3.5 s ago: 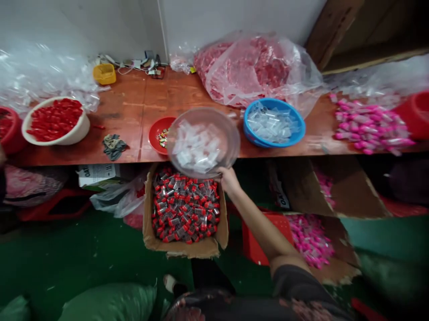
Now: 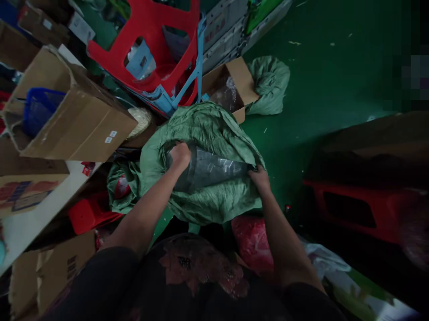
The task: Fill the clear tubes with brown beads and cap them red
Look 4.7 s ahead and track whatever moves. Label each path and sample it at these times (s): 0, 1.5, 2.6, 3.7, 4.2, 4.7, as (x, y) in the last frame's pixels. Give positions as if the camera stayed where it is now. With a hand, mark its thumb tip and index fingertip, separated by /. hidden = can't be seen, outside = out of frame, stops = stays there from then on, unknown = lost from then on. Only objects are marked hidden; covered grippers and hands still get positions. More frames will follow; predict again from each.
clear plastic bowl: (209, 169) (167, 160) (171, 151) (177, 152) (173, 156) (182, 158)
large green woven sack: (204, 165) (176, 167) (187, 166) (199, 163) (190, 167) (196, 166)
left hand: (180, 149)/(181, 147) (152, 165)/(153, 154) (148, 161)/(140, 147) (150, 159)/(147, 148) (151, 156)/(154, 148) (162, 156)/(166, 149)
right hand: (247, 171)/(252, 164) (184, 163)/(187, 164) (203, 154)/(205, 153) (205, 151)/(216, 149) (195, 162)/(207, 158) (190, 161)/(204, 155)

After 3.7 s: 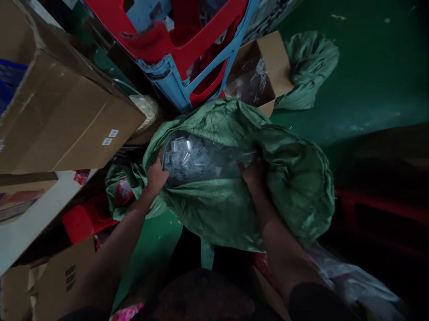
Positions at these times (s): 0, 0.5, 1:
clear plastic bowl: (200, 160) (194, 165) (205, 168)
large green woven sack: (231, 178) (218, 181) (225, 180)
left hand: (164, 171)/(160, 155) (165, 166)/(167, 154) (179, 164)/(183, 154)
right hand: (237, 160)/(250, 156) (224, 175)/(237, 168) (217, 173)/(232, 164)

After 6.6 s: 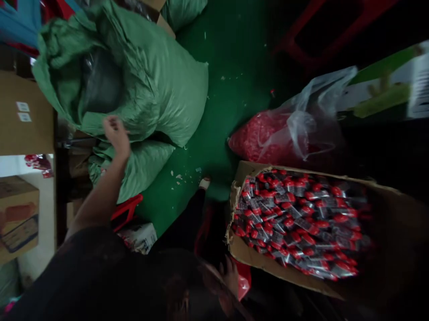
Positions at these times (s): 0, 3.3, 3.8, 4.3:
left hand: (122, 125)/(128, 124) outside outside outside

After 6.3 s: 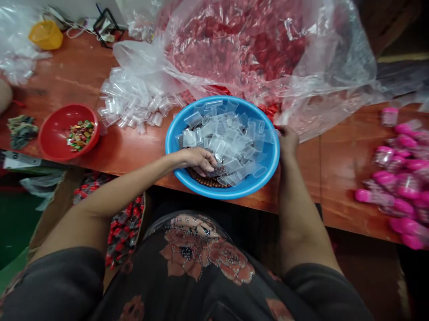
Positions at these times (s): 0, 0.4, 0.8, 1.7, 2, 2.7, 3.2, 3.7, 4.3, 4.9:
clear tube with brown beads: (213, 163) (203, 155) (208, 159) (206, 164) (207, 164) (201, 171) (188, 166) (182, 163) (202, 176) (203, 177)
red flip cap: hidden (319, 142) (242, 149) (215, 153) (215, 152) (206, 156) (199, 149) (196, 148) (208, 167) (214, 169)
left hand: (213, 172)/(216, 166) (204, 167)/(209, 152) (211, 169)/(216, 154) (209, 172)/(212, 157) (207, 170)/(210, 158) (193, 141)/(217, 150) (180, 137)/(202, 149) (176, 138)/(196, 148) (198, 157)/(218, 172) (197, 147)/(219, 154)

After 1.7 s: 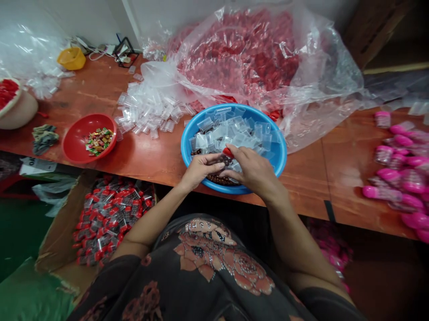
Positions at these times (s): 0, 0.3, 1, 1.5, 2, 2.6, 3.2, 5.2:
clear tube with brown beads: (223, 160) (223, 160) (216, 168) (206, 162) (201, 160) (219, 172) (220, 173) (160, 156)
red flip cap: (228, 152) (228, 151) (219, 155) (213, 149) (210, 148) (222, 164) (229, 166) hidden
left hand: (227, 166)/(228, 154) (226, 164)/(227, 155) (211, 139)/(232, 148) (201, 135)/(220, 145) (197, 137)/(215, 145) (218, 152)/(234, 167) (216, 143)/(234, 151) (194, 149)/(195, 151)
right hand: (222, 170)/(224, 146) (219, 169)/(223, 147) (220, 176)/(224, 151) (220, 170)/(217, 173) (219, 173)/(214, 176) (225, 160)/(223, 147) (227, 177)/(251, 148) unknown

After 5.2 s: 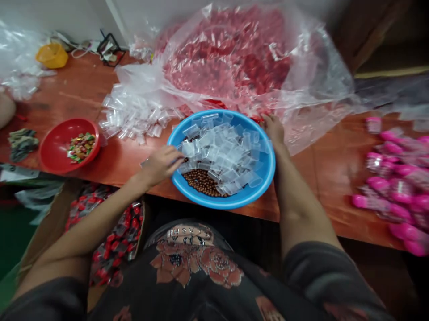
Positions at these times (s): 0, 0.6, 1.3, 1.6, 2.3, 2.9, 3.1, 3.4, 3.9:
clear tube with brown beads: hidden (202, 169) (214, 179) (209, 174) (198, 171) (196, 179) (195, 176) (197, 179) (196, 182)
red flip cap: hidden (285, 132) (282, 150) (285, 148) (237, 154) (213, 167) (213, 164) (203, 173) (218, 168)
left hand: (178, 161)/(180, 162) (194, 180)/(198, 177) (213, 187)/(215, 181) (207, 179)/(207, 170) (196, 180)/(204, 166) (191, 186)/(199, 174) (192, 184)/(199, 172) (197, 187)/(204, 173) (195, 185)/(203, 175)

